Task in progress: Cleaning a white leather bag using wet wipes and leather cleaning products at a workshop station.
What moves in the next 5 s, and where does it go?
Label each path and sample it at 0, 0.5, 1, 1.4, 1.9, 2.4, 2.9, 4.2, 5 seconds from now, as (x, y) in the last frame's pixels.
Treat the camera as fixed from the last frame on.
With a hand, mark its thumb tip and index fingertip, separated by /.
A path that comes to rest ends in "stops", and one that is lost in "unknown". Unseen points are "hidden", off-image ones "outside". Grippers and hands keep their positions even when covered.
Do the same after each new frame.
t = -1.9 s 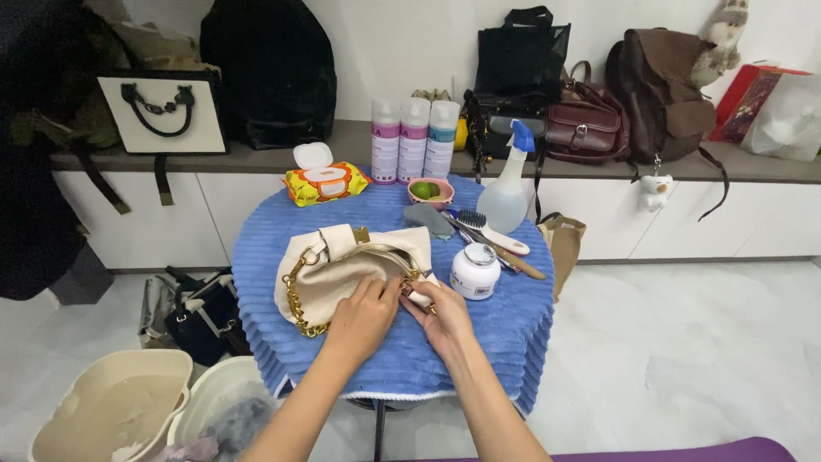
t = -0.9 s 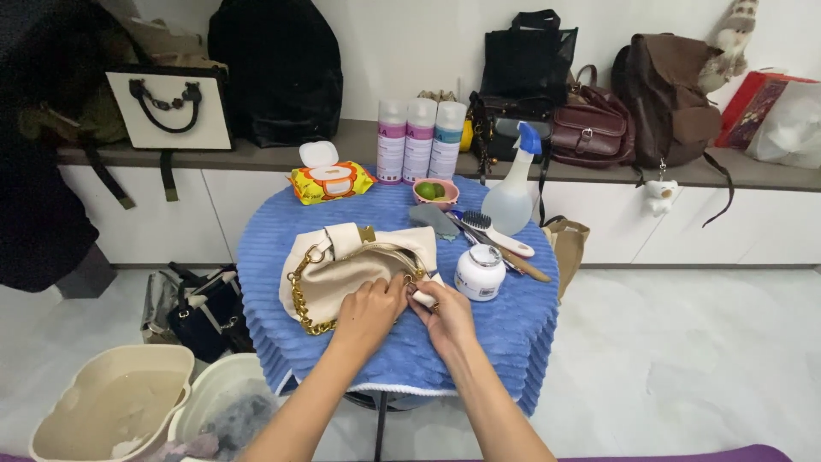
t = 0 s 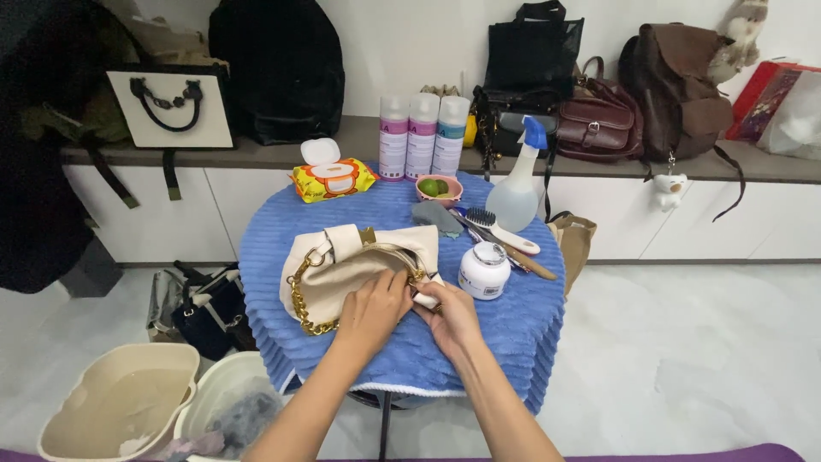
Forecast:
white leather handbag: (359, 267) (356, 269) (356, 268) (357, 269) (357, 268) (356, 269) (354, 268) (336, 272) (345, 294)
gold chain strap: (303, 312) (301, 315) (301, 313) (301, 314) (302, 313) (302, 313) (301, 316) (336, 329) (342, 333)
left hand: (405, 286)/(402, 277) (404, 293)/(394, 295) (400, 295)/(391, 301) (402, 292)/(391, 300) (400, 290)/(391, 299) (400, 291)/(391, 298) (405, 293)/(390, 300) (306, 272)/(295, 262) (301, 276)/(302, 289)
right hand: (412, 285)/(420, 277) (413, 285)/(417, 280) (415, 283)/(419, 278) (413, 285)/(417, 279) (408, 287)/(415, 280) (408, 293)/(414, 282) (407, 294)/(410, 283) (346, 268)/(340, 230) (319, 265)/(323, 261)

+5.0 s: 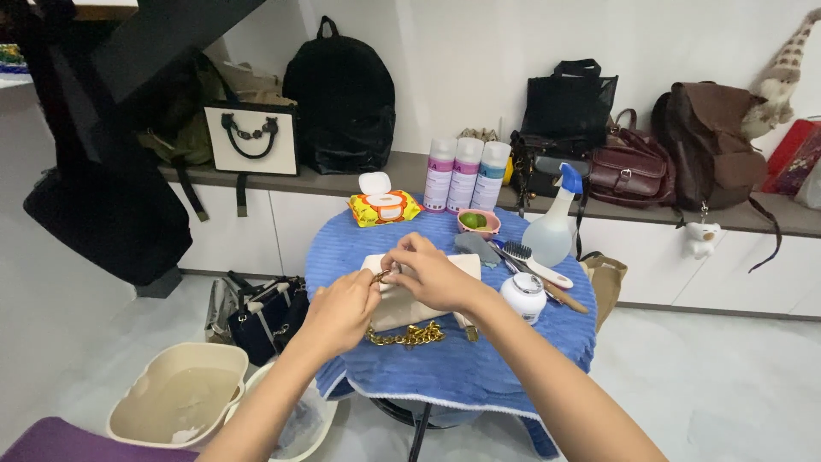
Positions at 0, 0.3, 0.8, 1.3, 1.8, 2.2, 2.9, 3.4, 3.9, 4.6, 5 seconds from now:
gold chain strap: (405, 336) (404, 336) (405, 336) (400, 338) (394, 339) (395, 343) (388, 335) (421, 310) (482, 259) (496, 278) (497, 286)
left hand: (375, 286)/(371, 297) (374, 279)/(373, 298) (376, 282)/(369, 301) (371, 287)/(370, 303) (368, 284)/(378, 303) (360, 286)/(370, 305) (329, 249)/(345, 270) (404, 218)/(397, 250) (436, 227)/(442, 247) (460, 278)/(496, 271) (474, 254)/(517, 258)
right hand: (388, 278)/(391, 275) (387, 276)/(386, 274) (390, 273)/(383, 276) (386, 286)/(373, 282) (389, 291)/(373, 290) (386, 295)/(375, 294) (409, 285)/(401, 268) (408, 309)/(410, 269) (522, 222)/(498, 231) (513, 217)/(489, 208) (534, 285)/(519, 288)

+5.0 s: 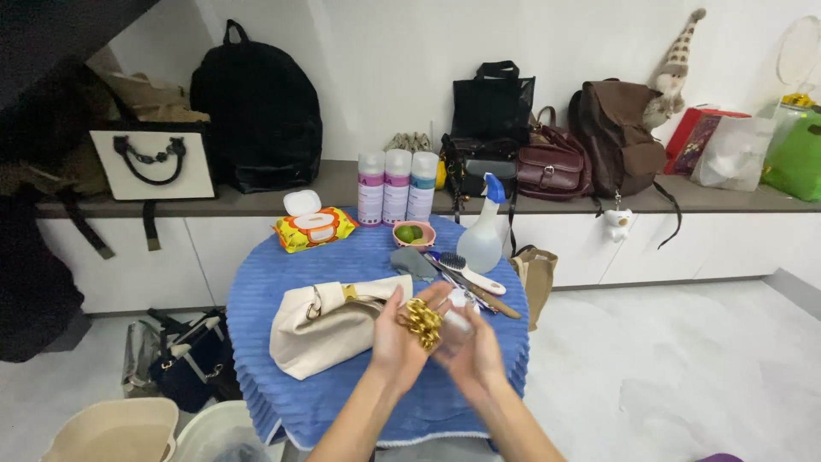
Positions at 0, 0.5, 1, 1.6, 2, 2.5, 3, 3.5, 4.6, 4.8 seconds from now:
white leather handbag: (331, 327) (331, 327) (337, 326) (315, 325) (332, 309) (323, 318) (313, 317) (312, 313) (337, 329) (333, 273)
gold chain strap: (422, 322) (441, 341) (423, 355) stops
left hand: (400, 285)/(444, 284) (387, 278)/(407, 278) (324, 307)/(332, 279) (287, 335)/(284, 323) (345, 327)/(320, 287) (306, 275)/(301, 279) (304, 278)/(284, 300) (267, 275)/(268, 269) (316, 364)/(336, 354) (283, 314)/(310, 314)
right hand: (465, 305)/(451, 309) (431, 303)/(432, 328) (367, 332)/(366, 328) (354, 332)/(345, 293) (348, 348)/(345, 298) (369, 334)/(360, 324) (357, 317)/(341, 313) (368, 362)/(355, 360) (361, 339)/(373, 341) (361, 291)/(373, 290)

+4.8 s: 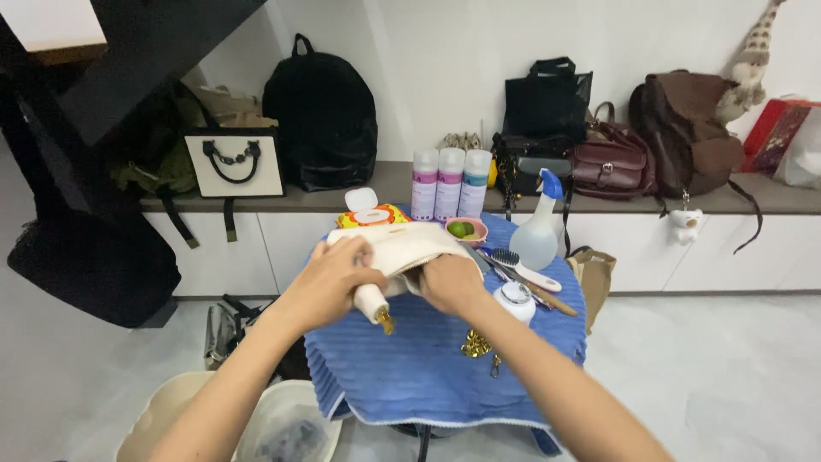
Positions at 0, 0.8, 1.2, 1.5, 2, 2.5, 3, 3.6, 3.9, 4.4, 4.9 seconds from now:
white leather handbag: (400, 257) (418, 282) (404, 285) (401, 285) (400, 290) (399, 286) (367, 288) (377, 321) (381, 314) (389, 311) (389, 311)
left hand: (358, 290)/(382, 291) (383, 282)/(385, 277) (384, 308)/(381, 311) (377, 324)/(373, 325) (394, 323)/(398, 328) (407, 318)/(398, 291) (365, 299)/(355, 279) (363, 251)/(367, 250) (359, 221)/(365, 233) (340, 233)/(341, 234) (361, 205)/(363, 212)
right hand: (423, 276)/(434, 276) (395, 321)/(390, 289) (387, 312)/(382, 300) (381, 290)/(371, 290) (398, 295)/(380, 296) (413, 321)/(394, 297) (426, 312)/(413, 308) (449, 257)/(451, 249) (440, 270)/(446, 260) (432, 242)/(430, 236) (373, 264)/(371, 264)

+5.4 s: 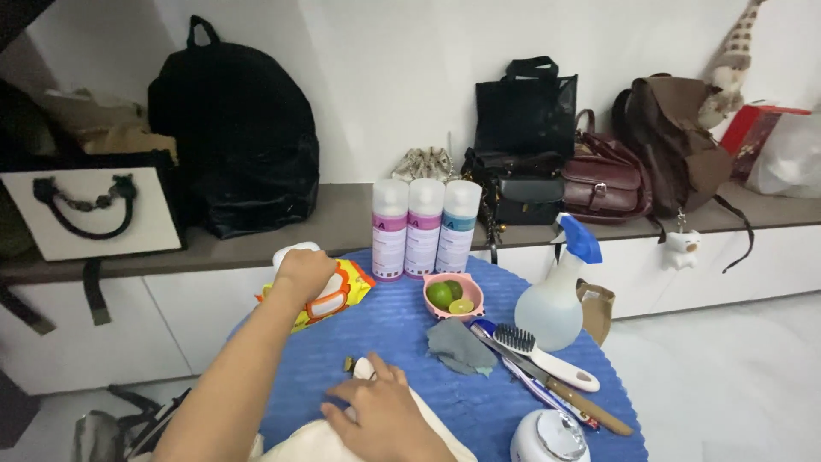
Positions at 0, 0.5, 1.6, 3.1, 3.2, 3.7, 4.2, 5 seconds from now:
white wet wipe: hidden hidden hidden (315, 256) (311, 268) (379, 434) outside outside
left hand: (318, 277)/(323, 277) (315, 294)/(321, 288) (315, 290)/(319, 290) (286, 201)/(289, 210) (293, 222)/(300, 228) outside/(396, 353) (319, 450)/(347, 434) outside/(408, 440)
right hand: (325, 406)/(327, 398) (325, 404)/(325, 398) (324, 406)/(326, 402) (326, 405)/(325, 392) (325, 375)/(343, 334) (408, 370)/(389, 386) (489, 446)/outside outside/(398, 426)

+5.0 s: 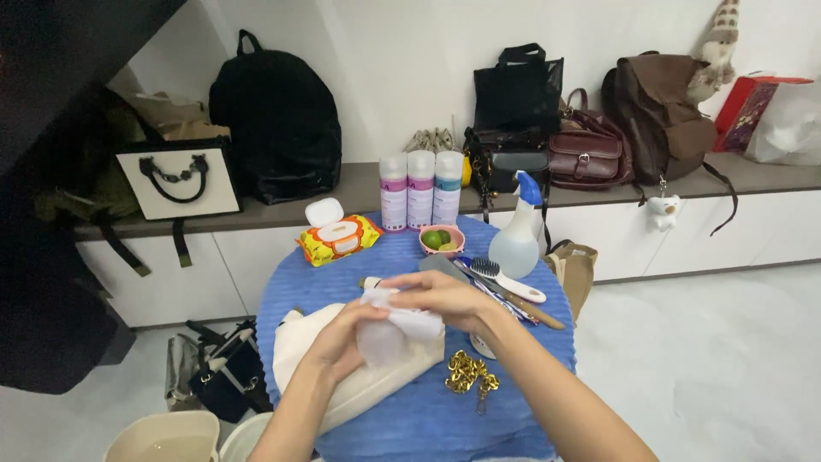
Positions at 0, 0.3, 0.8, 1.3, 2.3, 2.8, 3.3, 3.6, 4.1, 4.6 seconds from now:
white wet wipe: (395, 326) (399, 315) (410, 341) (374, 326) (344, 286) (344, 290) (325, 300) (314, 304) (307, 294) (409, 293)
spray bottle with blue nozzle: (517, 239) (517, 239) (517, 239) (518, 240) (537, 269) (537, 345) (561, 235) (545, 223) (535, 245) (532, 245)
left hand: (393, 314)/(389, 297) (394, 332)/(398, 310) (350, 267)/(425, 277) (312, 279)/(363, 264) (302, 252)/(352, 242) (296, 254)/(349, 238) (287, 266)/(333, 253) (271, 262)/(325, 254) (272, 262)/(292, 252) (401, 236)/(407, 237)
right hand: (389, 301)/(382, 287) (411, 262)/(399, 270) (390, 261)/(392, 277) (506, 209)/(552, 202) (452, 222)/(446, 210) (422, 299)/(427, 306) (537, 138)/(544, 146) (537, 161)/(545, 172) (522, 199)/(542, 184) (447, 225)/(389, 249)

